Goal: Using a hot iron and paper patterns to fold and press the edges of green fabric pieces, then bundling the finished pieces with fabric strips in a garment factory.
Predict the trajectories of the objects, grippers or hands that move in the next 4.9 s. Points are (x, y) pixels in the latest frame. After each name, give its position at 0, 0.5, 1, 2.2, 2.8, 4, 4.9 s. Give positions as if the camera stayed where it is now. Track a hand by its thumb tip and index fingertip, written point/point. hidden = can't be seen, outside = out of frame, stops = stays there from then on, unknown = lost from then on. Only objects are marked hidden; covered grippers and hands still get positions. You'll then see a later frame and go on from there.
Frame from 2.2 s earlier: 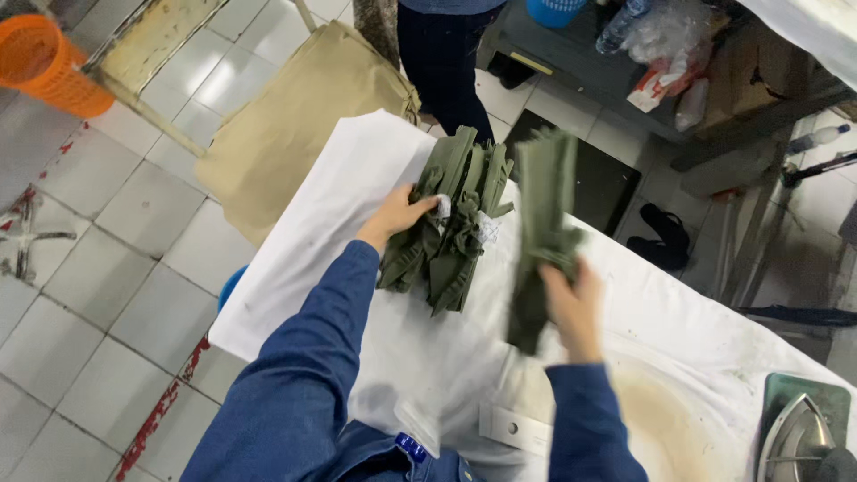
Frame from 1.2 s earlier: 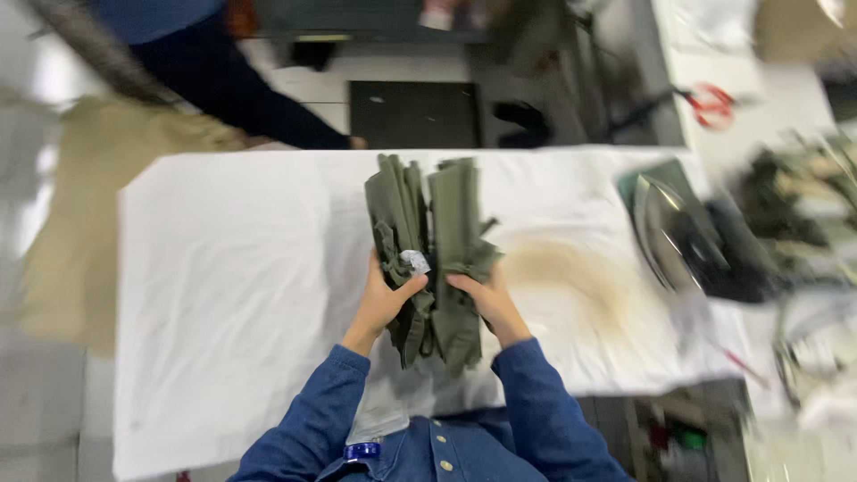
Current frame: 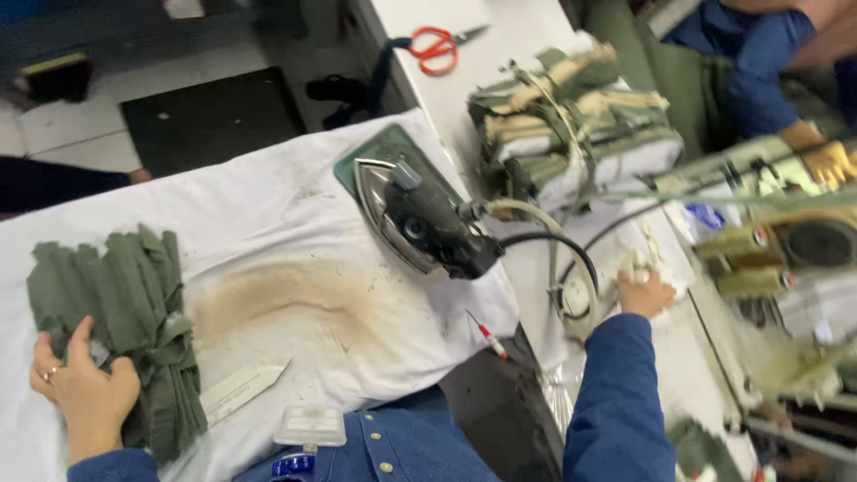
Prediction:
tied bundle of green fabric pieces: (161, 341) (161, 341) (161, 341) (163, 335) (282, 302) (204, 307) (202, 322)
tied green fabric bundle with tag: (74, 321) (74, 321) (74, 321) (98, 354) (239, 310) hidden hidden
cream fabric strip: (647, 254) (748, 280) (478, 204) (354, 282) (354, 282) (354, 282) (325, 258)
left hand: (115, 370)/(88, 333) (112, 396)/(70, 372) (72, 413)/(28, 400) (98, 411)/(103, 360) (222, 350)/(203, 316) (155, 327)/(159, 295) (184, 319)/(198, 300)
right hand: (622, 273)/(647, 270) (783, 289)/(770, 299) (448, 271)/(445, 276) (175, 395)/(177, 349) (267, 345)/(296, 302) (211, 356)/(242, 299) (334, 255)/(330, 250)

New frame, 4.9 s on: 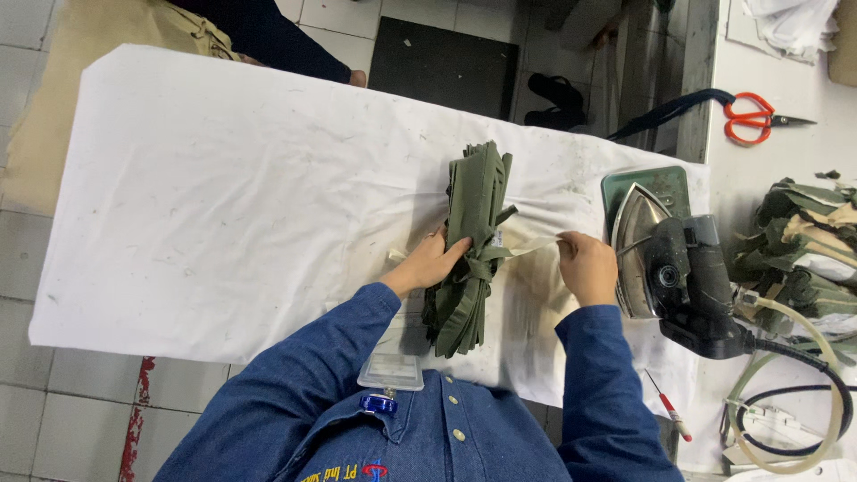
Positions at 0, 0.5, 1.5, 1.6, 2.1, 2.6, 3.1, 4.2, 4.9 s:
tied bundle of green fabric pieces: (469, 248) (468, 244) (451, 244) (452, 240) (436, 239) (425, 236) (338, 228) stops
tied green fabric bundle with tag: hidden hidden hidden hidden hidden hidden hidden (437, 241) (407, 247)
cream fabric strip: (536, 244) (536, 243) (508, 270) (528, 280) stops
left hand: (474, 241)/(466, 227) (452, 261)/(446, 267) (472, 273)/(436, 205) (470, 278)/(440, 205) (420, 283)/(424, 239) (418, 272)/(421, 237) (381, 264)/(321, 201) (447, 255)/(435, 232) (400, 236)/(425, 234)
right hand: (564, 249)/(562, 243) (530, 252)/(532, 270) (503, 266)/(509, 265) (473, 247)/(480, 251) (496, 252)/(496, 245) (473, 266)/(512, 236) (474, 276)/(508, 235) (460, 283)/(479, 250) (486, 258)/(492, 256)

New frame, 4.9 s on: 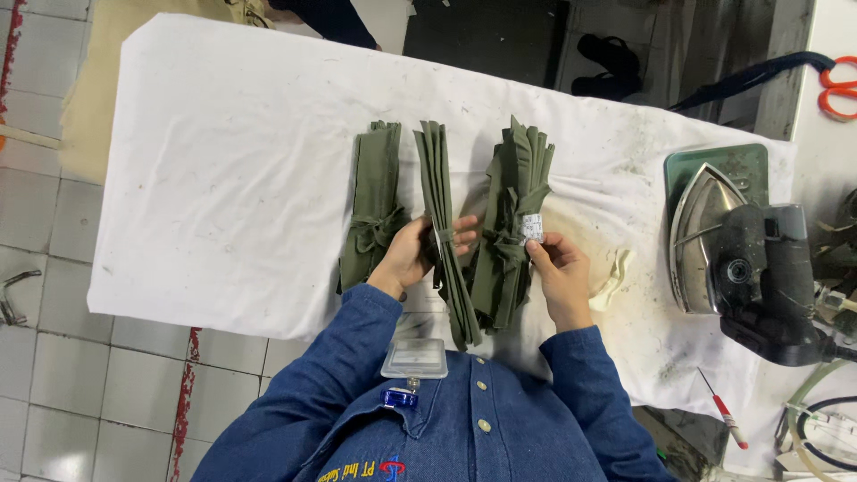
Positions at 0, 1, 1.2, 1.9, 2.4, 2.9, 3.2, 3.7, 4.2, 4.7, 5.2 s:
tied green fabric bundle with tag: (445, 234) (463, 237) (465, 236) (438, 219) stops
tied bundle of pointed green fabric pieces: (516, 225) (518, 224) (518, 224) (655, 302) (642, 300) (594, 259) (561, 252) (607, 285) (596, 287) stops
tied green fabric bundle with tag: hidden hidden hidden (504, 231) (510, 227) (515, 226) (515, 226) (496, 224) (510, 234) (514, 229) (558, 233)
left hand: (438, 222)/(464, 220) (457, 225)/(470, 222) (457, 225)/(471, 222) (436, 223)/(419, 194) (514, 270)/(509, 241) (521, 258)/(510, 262) (511, 249)/(511, 239) (510, 269)/(482, 197) (493, 268)/(478, 200) (494, 264)/(477, 202) (563, 291)/(541, 218)
right hand: (529, 247)/(535, 245) (540, 247)/(546, 248) (510, 238)/(547, 218) (651, 329)/(643, 320) (634, 323)/(636, 315) (579, 288)/(590, 264) (546, 269)/(560, 248) (599, 307)/(635, 275) (570, 308)/(613, 293) (498, 272)/(510, 266) (561, 286)/(599, 259)

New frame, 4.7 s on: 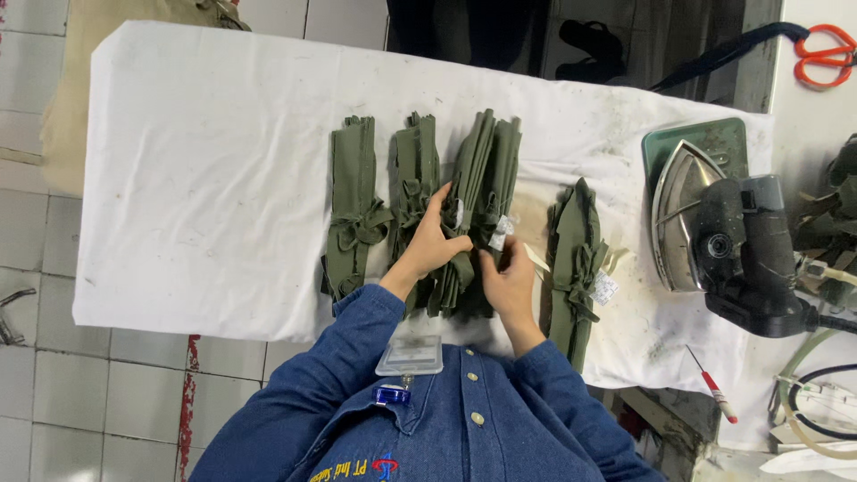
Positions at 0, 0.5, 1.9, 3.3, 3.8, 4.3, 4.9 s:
tied bundle of green fabric pieces: (352, 214) (352, 214) (352, 214) (352, 214) (336, 221) (511, 236) hidden
slim tied bundle of green fabric: (463, 212) (476, 198) (455, 233) (273, 265) (252, 303) (339, 249) (525, 219)
tied green fabric bundle with tag: (495, 214) (537, 215) (522, 226) (528, 221) (528, 221) (528, 221) hidden
left hand: (472, 250)/(454, 188) (542, 272)/(516, 200) (476, 264)/(461, 202) (313, 274)/(255, 248) (275, 306)/(219, 293) (368, 265)/(328, 225) (553, 256)/(516, 199)
right hand: (481, 258)/(492, 251) (545, 268)/(581, 240) (522, 263)/(537, 258) (474, 283)/(509, 245) (365, 239)/(367, 224) (537, 263)/(548, 239) (550, 277)/(540, 270)

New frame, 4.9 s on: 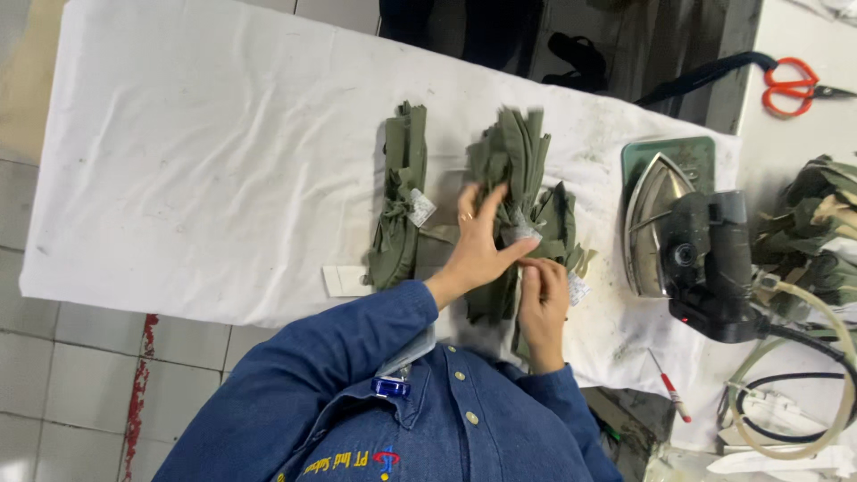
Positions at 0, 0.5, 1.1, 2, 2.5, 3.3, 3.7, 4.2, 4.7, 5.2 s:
tied green fabric bundle with tag: (399, 198) (399, 198) (399, 198) (402, 198) (500, 223) (512, 222) hidden hidden hidden hidden
tied bundle of pointed green fabric pieces: (557, 248) (557, 248) (557, 248) (557, 248) (557, 248) (685, 294) (523, 223) (526, 223) (520, 230) (520, 229)
slim tied bundle of green fabric: (512, 214) (507, 220) (507, 224) (513, 235) hidden hidden hidden hidden hidden hidden
cream fabric strip: (439, 234) (439, 234) (439, 234) (439, 234) (439, 234) (439, 234) (439, 234) (439, 234) (619, 244) (580, 232)
left hand: (536, 252)/(504, 194) (492, 242)/(506, 204) (502, 232)/(503, 225) (408, 192)/(395, 209) (479, 212)/(483, 224) (508, 226)/(489, 189) (530, 215)/(495, 188) (520, 230)/(500, 187) (519, 231)/(493, 186) (526, 235)/(497, 188)
right hand: (531, 273)/(522, 267) (516, 271)/(519, 271) (520, 270)/(523, 277) (538, 259)/(535, 284) (533, 265)/(534, 255) (676, 317)/(701, 308) (520, 248)/(547, 228) (511, 257)/(537, 226) (582, 258)/(579, 254) (572, 246)/(567, 258)

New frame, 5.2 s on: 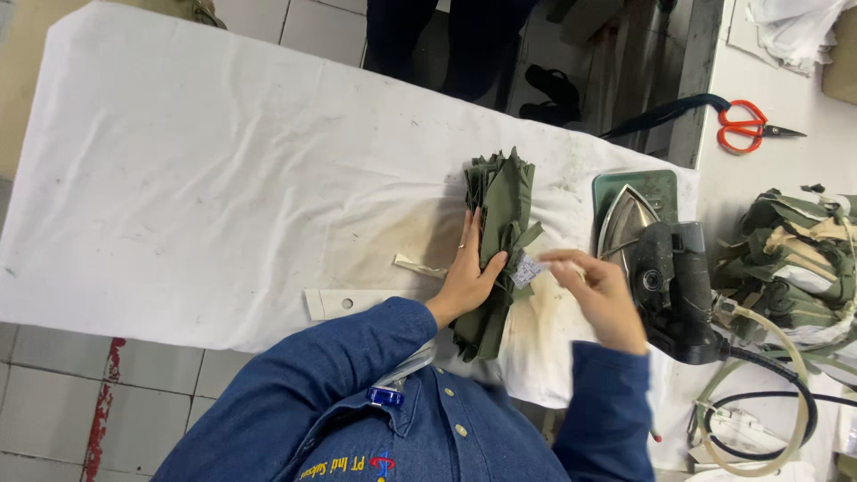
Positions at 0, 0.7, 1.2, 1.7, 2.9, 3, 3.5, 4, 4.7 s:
cream fabric strip: (549, 265) (483, 237) (479, 251) (489, 247) (462, 266) (466, 266) (473, 261) (472, 259) (487, 249)
left hand: (504, 260)/(476, 214) (428, 266)/(422, 263) (485, 268)/(465, 269) (482, 261)/(485, 258) (459, 276)/(452, 283) (464, 278)/(455, 280) (460, 264)/(463, 264) (461, 249)/(453, 263) (477, 266)/(473, 276)
right hand: (546, 272)/(542, 283) (482, 268)/(484, 246) (479, 271)/(476, 253) (497, 254)/(496, 243) (452, 280)/(460, 260) (455, 278)/(462, 253) (473, 275)/(476, 276) (490, 268)/(492, 284) (493, 269)/(487, 262)

